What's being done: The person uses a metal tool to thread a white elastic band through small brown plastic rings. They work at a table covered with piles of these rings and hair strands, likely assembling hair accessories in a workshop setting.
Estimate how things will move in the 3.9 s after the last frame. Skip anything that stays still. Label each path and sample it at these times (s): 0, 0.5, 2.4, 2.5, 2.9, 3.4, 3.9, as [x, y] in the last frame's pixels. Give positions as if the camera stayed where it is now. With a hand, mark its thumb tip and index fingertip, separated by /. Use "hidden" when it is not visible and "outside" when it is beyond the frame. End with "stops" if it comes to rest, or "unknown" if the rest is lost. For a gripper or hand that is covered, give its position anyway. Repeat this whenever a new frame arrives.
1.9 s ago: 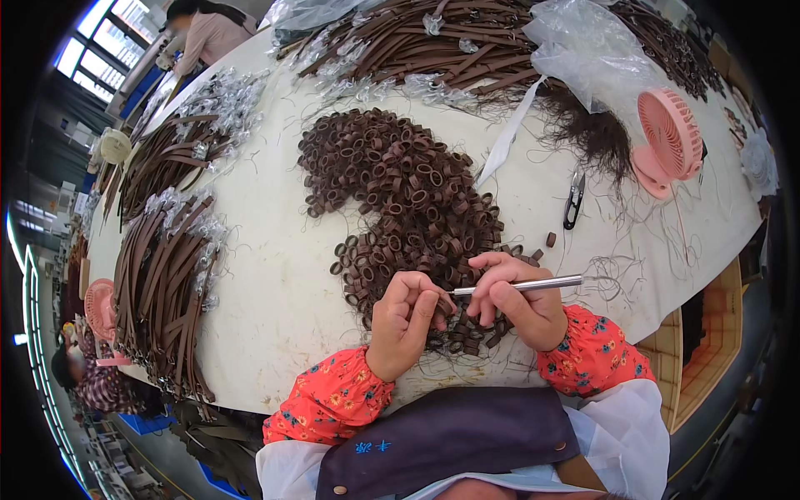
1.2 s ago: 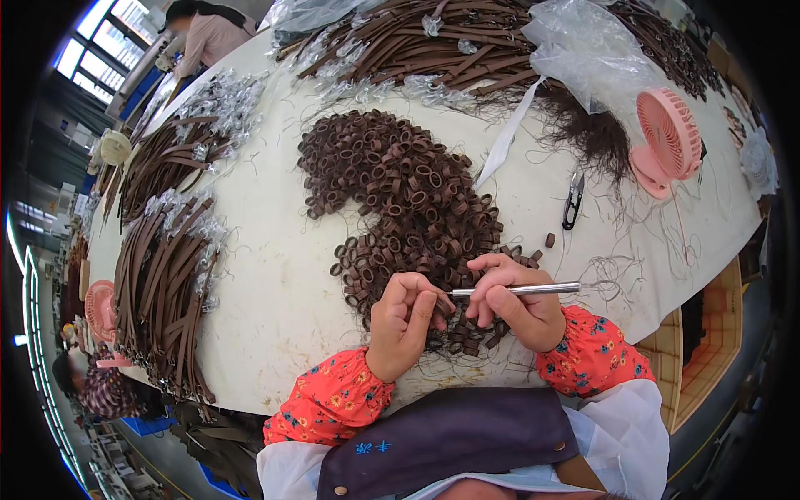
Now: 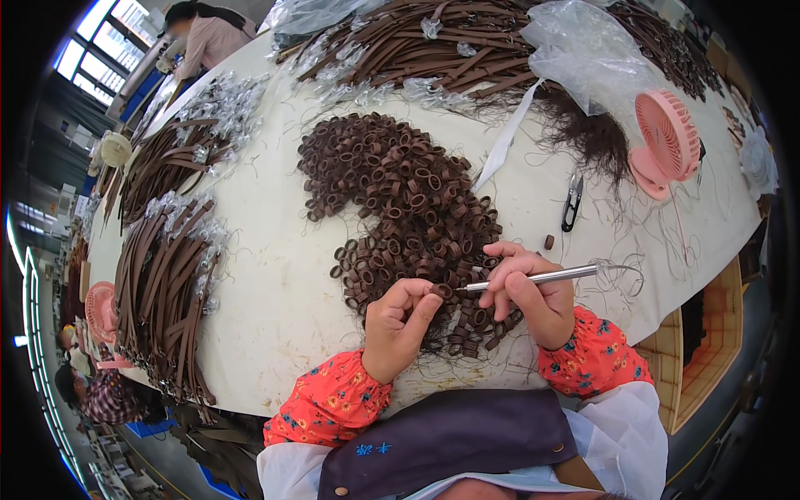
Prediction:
silver pen-shaped metal tool: [529, 279] [518, 291] [486, 300] [486, 300] [486, 297] [483, 310] [490, 304]
left hand: [434, 296]/[435, 292] [436, 298]/[437, 294] [445, 316]/[442, 299] [444, 316]/[442, 299] [441, 311]/[439, 300] [439, 306]/[438, 294] [449, 313]/[445, 286]
right hand: [512, 278]/[495, 288] [497, 295]/[485, 298] [464, 310]/[461, 287] [464, 311]/[461, 287] [463, 308]/[461, 284] [460, 317]/[455, 302] [465, 305]/[465, 293]

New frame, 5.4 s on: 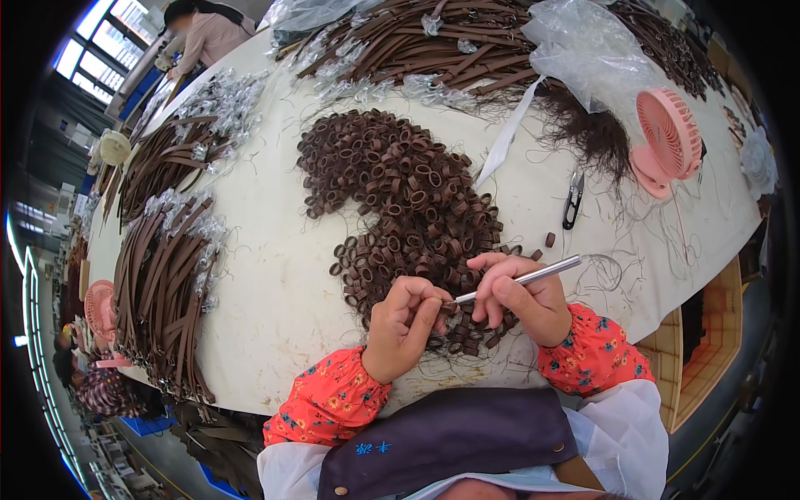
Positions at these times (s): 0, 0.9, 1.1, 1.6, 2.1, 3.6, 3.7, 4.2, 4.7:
silver pen-shaped metal tool: [516, 280] [522, 276] [516, 280] [513, 282] [481, 301] [523, 286] [522, 288] [518, 292] [532, 279]
small brown ring: [448, 306] [445, 304] [446, 305] [446, 306] [447, 302] [442, 290] [443, 290] [443, 291] hidden
right hand: [502, 283]/[484, 298] [504, 280]/[487, 286] [503, 284]/[484, 294] [497, 286]/[478, 297] [461, 310]/[461, 286] [504, 289]/[488, 291] [504, 290]/[488, 294] [497, 294]/[484, 299] [514, 276]/[498, 281]

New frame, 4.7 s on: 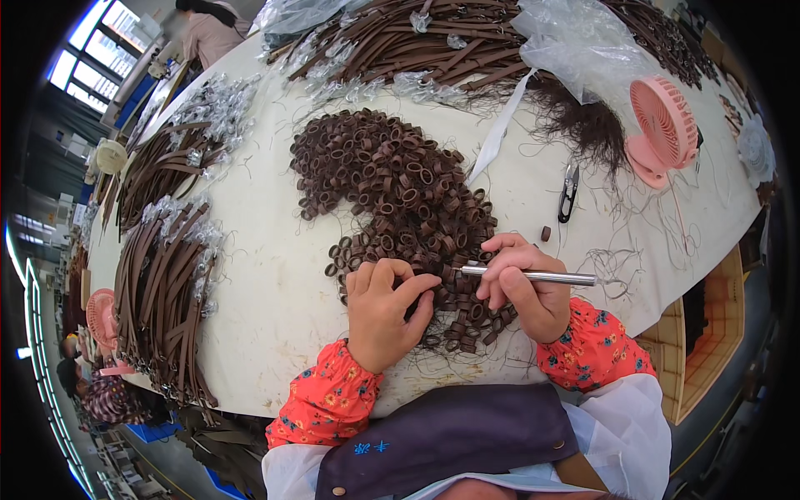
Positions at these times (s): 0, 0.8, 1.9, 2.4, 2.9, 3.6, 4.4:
silver pen-shaped metal tool: [526, 275] [524, 276] [510, 282] [481, 297] [486, 295] [482, 306] [510, 280]
left hand: [422, 295]/[434, 281] [429, 311]/[428, 307] [437, 313]/[430, 296] [436, 306]/[435, 287] [434, 299]/[433, 291] [437, 301]/[440, 296] [424, 295]/[428, 292]
right hand: [507, 273]/[491, 278] [506, 275]/[487, 276] [482, 289]/[475, 279] [459, 309]/[457, 288] [465, 297]/[462, 285] [461, 304]/[461, 297] [495, 283]/[473, 294]

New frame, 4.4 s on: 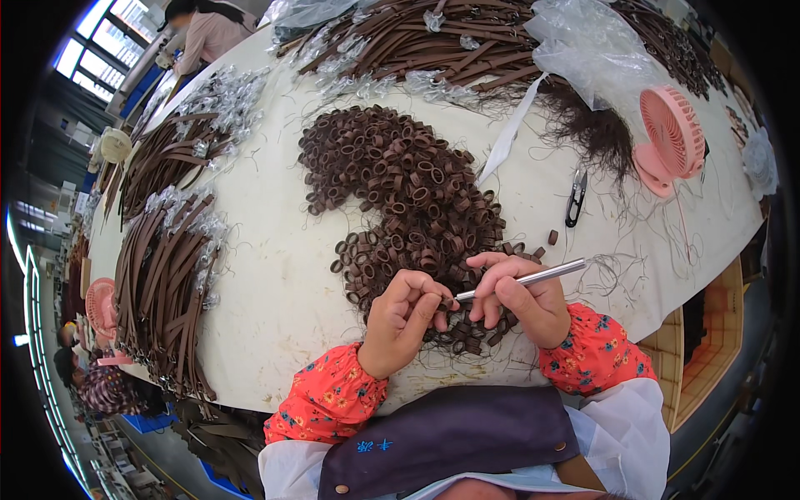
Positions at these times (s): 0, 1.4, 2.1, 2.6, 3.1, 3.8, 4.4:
silver pen-shaped metal tool: [519, 281] [489, 307] [518, 281] [517, 286] [500, 282] [524, 286] [516, 297]
left hand: [432, 294]/[435, 291] [445, 301]/[450, 296] [433, 293]/[437, 289] [434, 293]/[437, 289] [447, 302]/[451, 283] [434, 291]/[435, 289] [435, 291]/[437, 291]
right hand: [504, 284]/[482, 294] [470, 307]/[468, 291] [499, 284]/[483, 295] [488, 295]/[480, 293] [470, 297]/[471, 264] [504, 288]/[488, 290] [490, 297]/[481, 300]

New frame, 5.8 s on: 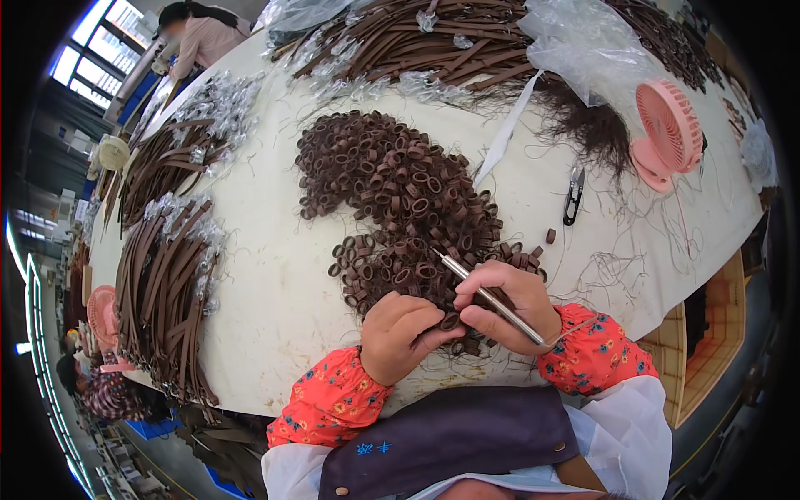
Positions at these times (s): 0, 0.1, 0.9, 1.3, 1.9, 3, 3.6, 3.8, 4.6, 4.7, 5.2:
silver pen-shaped metal tool: [491, 299] [482, 304] [488, 307] [483, 304] [515, 284] [510, 286] [508, 288] [507, 289] [489, 300] [474, 306] [490, 291]
small brown ring: [450, 320] [447, 316] [453, 306] [448, 303] [445, 307] [438, 307] [439, 307] [440, 307] [443, 304] [445, 303] [449, 296]
left hand: [453, 332]/[439, 314] [451, 326]/[440, 312] [439, 303]/[442, 297] [434, 299]/[437, 295] [430, 298]/[433, 291] [425, 293]/[427, 291] [425, 295]/[423, 290] unknown
right hand: [465, 318]/[465, 287] [456, 323]/[456, 289] [466, 309]/[464, 293] [463, 306]/[459, 291] [496, 289]/[477, 299] [475, 297]/[469, 284] [489, 293]/[472, 299] [488, 295]/[473, 299] [463, 314]/[463, 292] [454, 316]/[455, 291] [460, 303]/[466, 278]

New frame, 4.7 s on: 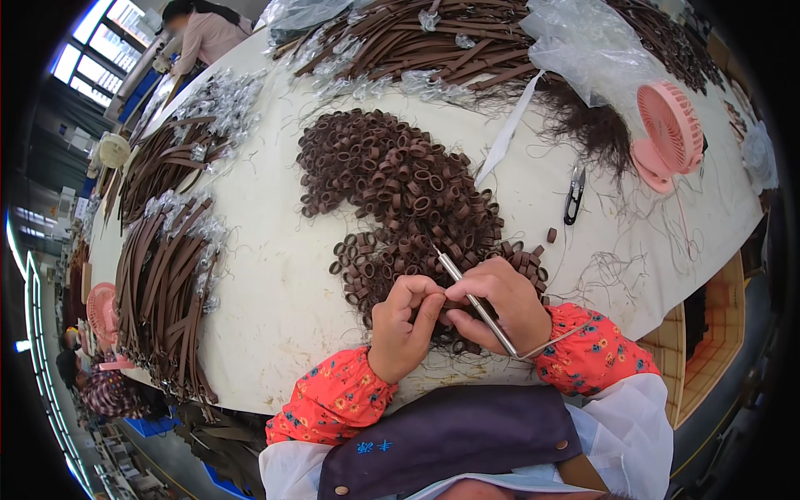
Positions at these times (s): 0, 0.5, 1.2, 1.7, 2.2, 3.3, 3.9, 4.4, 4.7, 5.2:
silver pen-shaped metal tool: [476, 304] [492, 289] [521, 281] [520, 286] [512, 297] [564, 238] [523, 273] [495, 291] stops
small brown ring: [448, 301] [452, 294] [436, 285] [440, 287] [440, 288] hidden hidden hidden hidden hidden
small brown ring: hidden hidden hidden hidden hidden hidden [444, 313] [457, 298] stops
left hand: [435, 294]/[435, 286] [443, 303]/[445, 290] [426, 288]/[429, 282] [428, 289]/[430, 285] [430, 289]/[432, 286] [401, 279]/[408, 269] [442, 324]/[447, 311] [450, 301]/[464, 296] [445, 300]/[457, 291] [445, 308]/[450, 295]
right hand: [457, 314]/[458, 289] [463, 301]/[469, 276] [500, 284]/[484, 280] [500, 289]/[482, 291] [489, 301]/[475, 298] [550, 233]/[529, 224] [499, 278]/[489, 265] [468, 304]/[469, 288] stops

